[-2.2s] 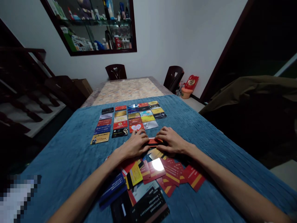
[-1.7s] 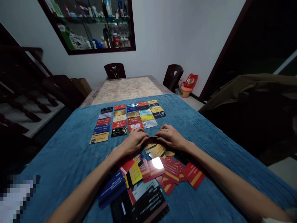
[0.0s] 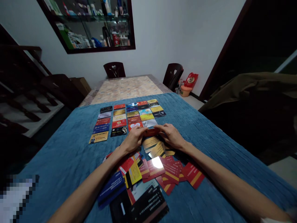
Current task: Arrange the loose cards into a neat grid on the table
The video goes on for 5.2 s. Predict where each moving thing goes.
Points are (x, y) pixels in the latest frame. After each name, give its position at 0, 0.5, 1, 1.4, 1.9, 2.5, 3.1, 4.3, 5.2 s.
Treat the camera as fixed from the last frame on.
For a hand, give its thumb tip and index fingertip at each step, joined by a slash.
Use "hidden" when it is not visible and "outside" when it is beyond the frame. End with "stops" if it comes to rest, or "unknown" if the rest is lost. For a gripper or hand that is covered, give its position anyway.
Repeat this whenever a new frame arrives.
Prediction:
orange-red VIP card: (151, 132) (151, 131) (151, 132) (151, 132) (150, 132) (151, 132) (152, 132) (156, 129) (165, 117)
left hand: (143, 134)/(151, 129) (142, 135)/(148, 128) (142, 135)/(148, 130) (142, 137)/(148, 130) (141, 136)/(147, 129) (141, 135)/(146, 128) (145, 139)/(148, 127) (151, 137)/(153, 127) (160, 122)/(159, 119)
right hand: (160, 133)/(153, 127) (160, 132)/(154, 128) (161, 134)/(154, 128) (160, 134)/(154, 127) (159, 134)/(153, 128) (159, 133)/(154, 126) (160, 133)/(154, 125) (165, 130)/(157, 122) (170, 119)/(166, 114)

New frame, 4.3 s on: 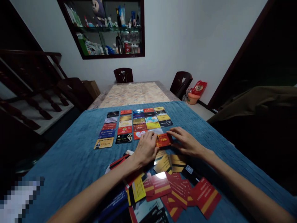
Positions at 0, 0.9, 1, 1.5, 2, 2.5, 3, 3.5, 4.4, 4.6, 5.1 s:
orange-red VIP card: (163, 140) (173, 127) (172, 126) (170, 128) stops
dark red card with gold stripe: (206, 197) (206, 197) (206, 197) (206, 197) (206, 197) (206, 197) (206, 197) (206, 197) (203, 189) (205, 190) (202, 184)
left hand: (157, 147)/(159, 137) (167, 132)/(166, 128) (167, 131)/(166, 128) (166, 133)/(164, 130) (166, 133)/(164, 132) (167, 133)/(165, 131) (166, 133)/(166, 133) (167, 136)/(167, 134) (215, 217)/(202, 177) outside/(205, 182) (212, 208)/(206, 185)
right hand: (172, 142)/(164, 133) (178, 130)/(174, 124) (178, 129)/(173, 124) (176, 131)/(171, 126) (176, 131)/(172, 128) (176, 131)/(172, 129) (175, 131)/(173, 129) (176, 131)/(173, 128) (180, 139)/(176, 137) (181, 141)/(177, 139) (182, 144)/(178, 142)

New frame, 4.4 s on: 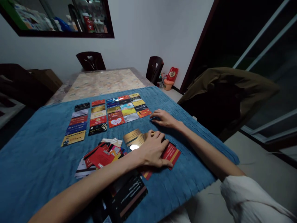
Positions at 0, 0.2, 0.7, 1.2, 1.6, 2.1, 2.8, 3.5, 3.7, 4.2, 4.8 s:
dark red card with gold stripe: (171, 154) (172, 154) (171, 151) (163, 141) (155, 136) (153, 135) (149, 131) (146, 128) (146, 127) (146, 127) (143, 126)
left hand: (175, 169)/(168, 145) (178, 172)/(170, 148) (174, 164)/(171, 150) (161, 145)/(159, 142) (152, 141)/(149, 139) (151, 141)/(148, 140) (144, 133)/(143, 140) (138, 130)/(142, 131) (137, 130)/(142, 131) (136, 129)/(141, 128) (134, 127)/(139, 128)
right hand: (152, 120)/(149, 120) (153, 122)/(150, 121) (154, 124)/(151, 123) (156, 126)/(154, 124) (158, 142)/(151, 131) (155, 140)/(150, 132) (154, 130)/(151, 131) (154, 127)/(148, 123) (154, 127)/(148, 122) (151, 127)/(147, 123) (149, 128)/(145, 122)

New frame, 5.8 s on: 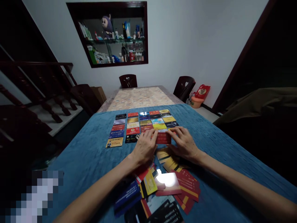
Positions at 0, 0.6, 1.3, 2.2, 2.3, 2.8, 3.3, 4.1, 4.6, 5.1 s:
dark red card with gold stripe: (163, 138) (143, 127) (134, 114) stops
left hand: (155, 143)/(158, 132) (139, 133)/(141, 125) (130, 119)/(132, 115) (129, 118)/(131, 116) (129, 118)/(131, 116) (129, 119)/(131, 117) (127, 118)/(131, 114) (139, 132)/(146, 126) (168, 149)/(171, 147) (185, 163)/(189, 158)
right hand: (168, 141)/(166, 132) (148, 133)/(147, 124) (140, 118)/(139, 114) (138, 117)/(137, 114) (138, 117)/(137, 115) (138, 117)/(137, 115) (140, 116)/(139, 113) (161, 128)/(159, 127) (182, 144)/(181, 144) (186, 149)/(183, 148)

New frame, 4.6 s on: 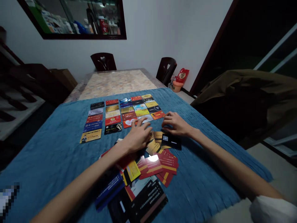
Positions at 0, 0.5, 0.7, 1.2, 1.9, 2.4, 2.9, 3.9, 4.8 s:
black card with QR code: (171, 141) (171, 141) (170, 140) (166, 141) (162, 141) (161, 140) (159, 133) stops
left hand: (150, 135)/(152, 132) (165, 145)/(169, 140) (163, 145)/(164, 140) (159, 147)/(161, 142) (158, 148)/(160, 143) (157, 138)/(160, 140) (151, 134)/(155, 136) (151, 135)/(156, 133) (150, 134)/(154, 132)
right hand: (163, 128)/(162, 128) (166, 132)/(164, 131) (166, 136)/(163, 135) (166, 149)/(160, 136) (167, 148)/(162, 138) (166, 138)/(164, 139) (168, 133)/(161, 129) (167, 132)/(160, 128) (165, 133)/(158, 126)

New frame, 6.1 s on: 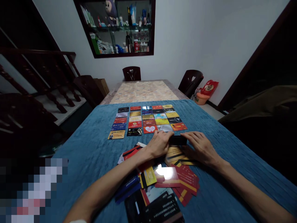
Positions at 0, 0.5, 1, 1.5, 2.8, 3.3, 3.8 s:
black card with QR code: (177, 141) (178, 139) (178, 138) (179, 134) (184, 133) stops
left hand: (167, 143)/(174, 136) (170, 142)/(172, 134) (169, 141)/(173, 132) (171, 140)/(174, 131) (181, 138)/(178, 134) (181, 137)/(178, 135) (176, 137)/(174, 136)
right hand: (185, 143)/(179, 134) (185, 142)/(181, 134) (184, 143)/(180, 131) (186, 139)/(181, 127) (190, 137)/(186, 130) stops

